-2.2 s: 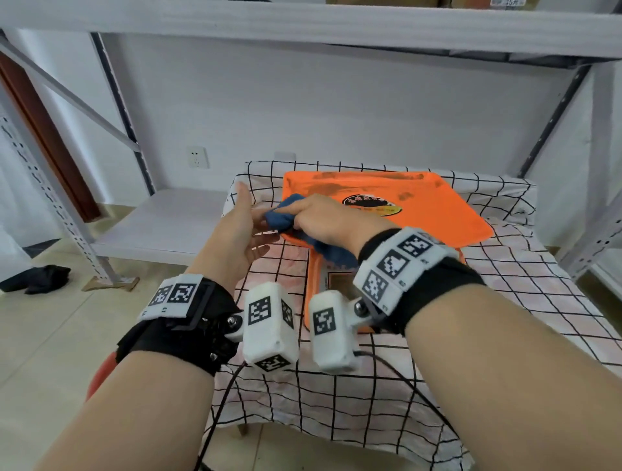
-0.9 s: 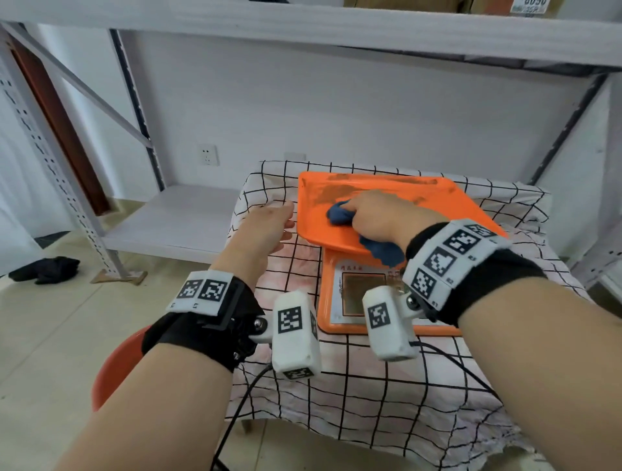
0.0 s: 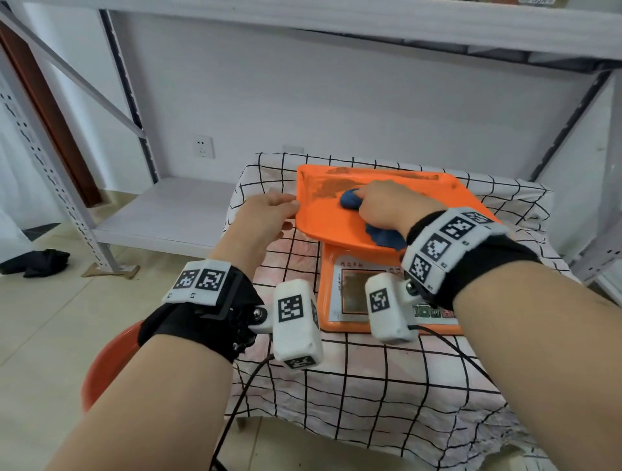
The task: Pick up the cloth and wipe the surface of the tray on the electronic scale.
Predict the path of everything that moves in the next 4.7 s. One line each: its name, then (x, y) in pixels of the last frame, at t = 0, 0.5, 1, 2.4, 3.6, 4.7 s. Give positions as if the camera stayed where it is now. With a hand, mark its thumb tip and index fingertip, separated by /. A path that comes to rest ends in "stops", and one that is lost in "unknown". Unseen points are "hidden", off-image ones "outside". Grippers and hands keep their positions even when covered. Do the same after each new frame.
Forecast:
blue cloth: (369, 221) (370, 218) (348, 232) (305, 210) (354, 218) (351, 215)
left hand: (296, 199)/(300, 196) (295, 198)/(303, 195) (298, 203)/(304, 197) (278, 185)/(290, 199) (287, 189)/(296, 196) (290, 185)/(301, 191)
right hand: (378, 212)/(353, 222) (366, 207)/(353, 215) (345, 218)/(336, 222) (314, 207)/(295, 217) (351, 213)/(328, 198) (338, 198)/(333, 199)

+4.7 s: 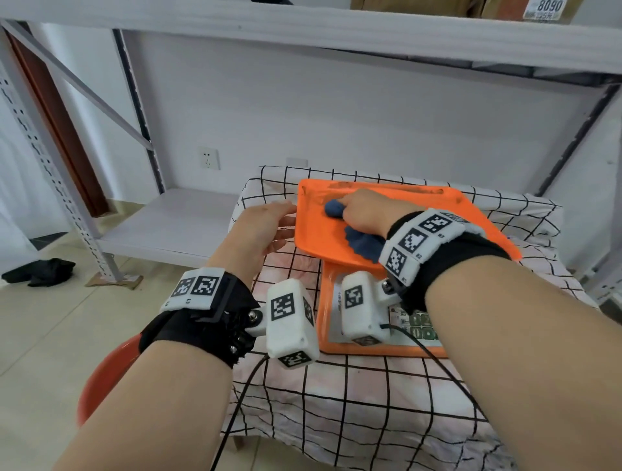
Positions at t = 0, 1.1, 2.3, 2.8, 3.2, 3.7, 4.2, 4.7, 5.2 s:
blue cloth: (353, 232) (330, 230) (305, 240) (414, 277) (351, 267) (324, 242) (331, 227) (355, 229) (373, 220)
left hand: (290, 201)/(302, 206) (277, 193)/(298, 209) (273, 208)/(285, 231) (301, 241)/(305, 236) (296, 227)/(303, 226) (292, 199)/(296, 204) (292, 198)/(296, 204) (299, 198)/(303, 205) (297, 201)/(303, 206)
right hand: (339, 214)/(334, 216) (314, 219)/(309, 220) (294, 250)/(298, 229) (418, 263)/(423, 272) (348, 250)/(362, 265) (333, 244)/(331, 252) (346, 231)/(327, 234) (357, 224)/(350, 213) (376, 214)/(375, 222)

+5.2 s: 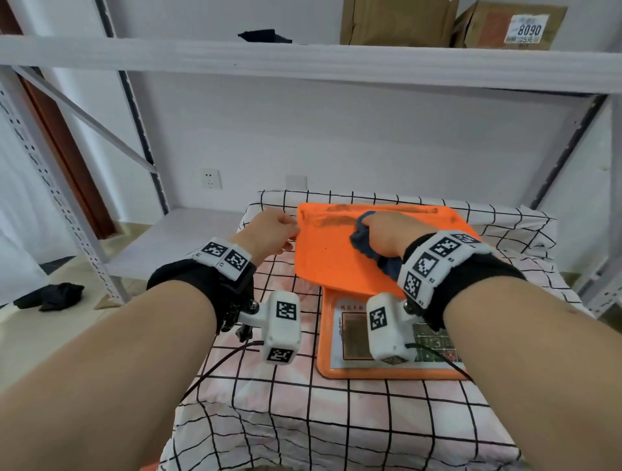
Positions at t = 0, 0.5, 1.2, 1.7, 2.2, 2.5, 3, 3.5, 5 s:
blue cloth: (368, 245) (360, 250) (312, 258) (335, 258) (338, 255) (383, 255) (330, 274) (357, 296) (452, 250)
left hand: (295, 228)/(301, 232) (293, 231)/(297, 231) (274, 222)/(295, 240) (291, 223)/(299, 236) (297, 246)/(302, 250) (297, 240)/(304, 237) (292, 250)/(297, 254) (295, 243)/(296, 251) (391, 254)/(388, 250)
right hand: (372, 239)/(370, 247) (359, 248)/(348, 249) (318, 251)/(296, 238) (345, 255)/(324, 254) (347, 258)/(331, 274) (384, 253)/(366, 263) (350, 268)/(315, 275) (360, 285)/(342, 298) (465, 262)/(450, 245)

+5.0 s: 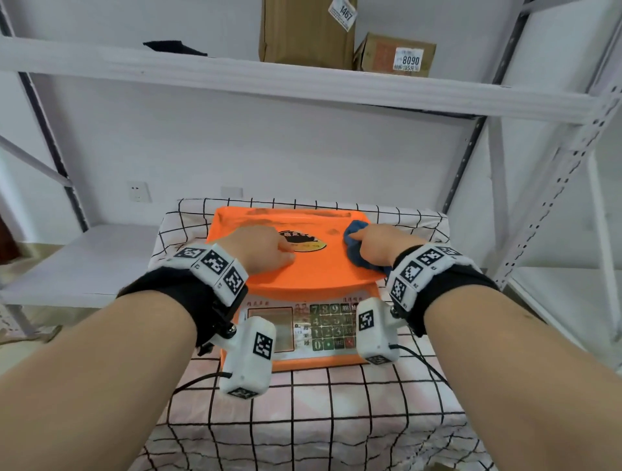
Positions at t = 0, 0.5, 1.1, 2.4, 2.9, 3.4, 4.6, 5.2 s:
blue cloth: (357, 246) (334, 252) (338, 245) (296, 244) (245, 258) (307, 242) (256, 270) (298, 267)
left hand: (296, 251)/(298, 249) (296, 246)/(297, 242) (294, 246)/(298, 240) (242, 244)/(234, 261) (231, 236)/(232, 239) (210, 239)/(213, 237) (207, 243)/(217, 232) (227, 251)/(227, 235)
right hand: (366, 255)/(357, 242) (333, 243)/(327, 250) (344, 245)/(327, 242) (295, 246)/(293, 244) (253, 263)/(244, 269) (310, 246)/(299, 239) (282, 268)/(244, 274) (307, 272)/(289, 275)

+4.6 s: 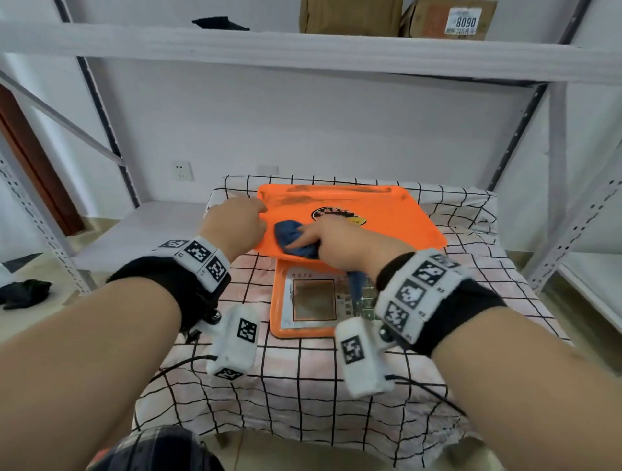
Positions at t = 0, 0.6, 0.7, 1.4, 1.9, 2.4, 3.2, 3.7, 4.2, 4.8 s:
blue cloth: (301, 244) (342, 242) (316, 245) (422, 231) (328, 278) (283, 242) (274, 237) (280, 239) (292, 227) (290, 231)
left hand: (255, 217)/(262, 207) (273, 225)/(272, 211) (272, 225)/(272, 213) (277, 220)/(267, 216) (248, 213)/(247, 209) (247, 202)/(257, 209) (248, 192)/(254, 193) (252, 202)/(259, 198) (257, 203)/(256, 199) (255, 208)/(257, 202)
right hand: (327, 242)/(290, 247) (351, 247)/(332, 250) (328, 245)/(302, 248) (435, 240)/(422, 242) (326, 257)/(310, 264) (282, 225)/(256, 225) (268, 224)/(267, 228) (273, 222)/(270, 229) (291, 225)/(291, 221) (284, 228)/(286, 230)

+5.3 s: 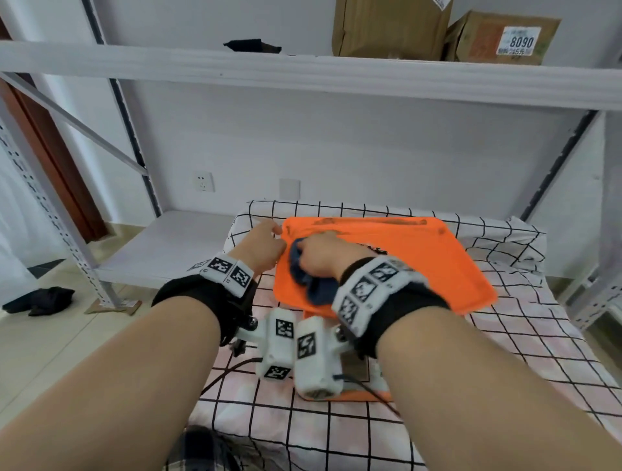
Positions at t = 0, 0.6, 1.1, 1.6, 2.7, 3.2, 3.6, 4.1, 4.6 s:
blue cloth: (308, 276) (316, 279) (310, 272) (306, 257) (314, 264) (305, 252) (313, 265) (322, 280) (303, 263)
left hand: (281, 244)/(284, 236) (285, 241)/(285, 233) (277, 229)/(285, 233) (267, 210)/(288, 236) (269, 208)/(285, 236) (280, 221)/(286, 237) (280, 244)/(287, 243) (281, 244)/(291, 241) (285, 242)/(288, 247)
right hand: (306, 265)/(304, 259) (308, 264)/(295, 270) (305, 259)/(286, 243) (302, 241)/(293, 245) (305, 255)/(293, 255) (296, 244)/(288, 240) unknown

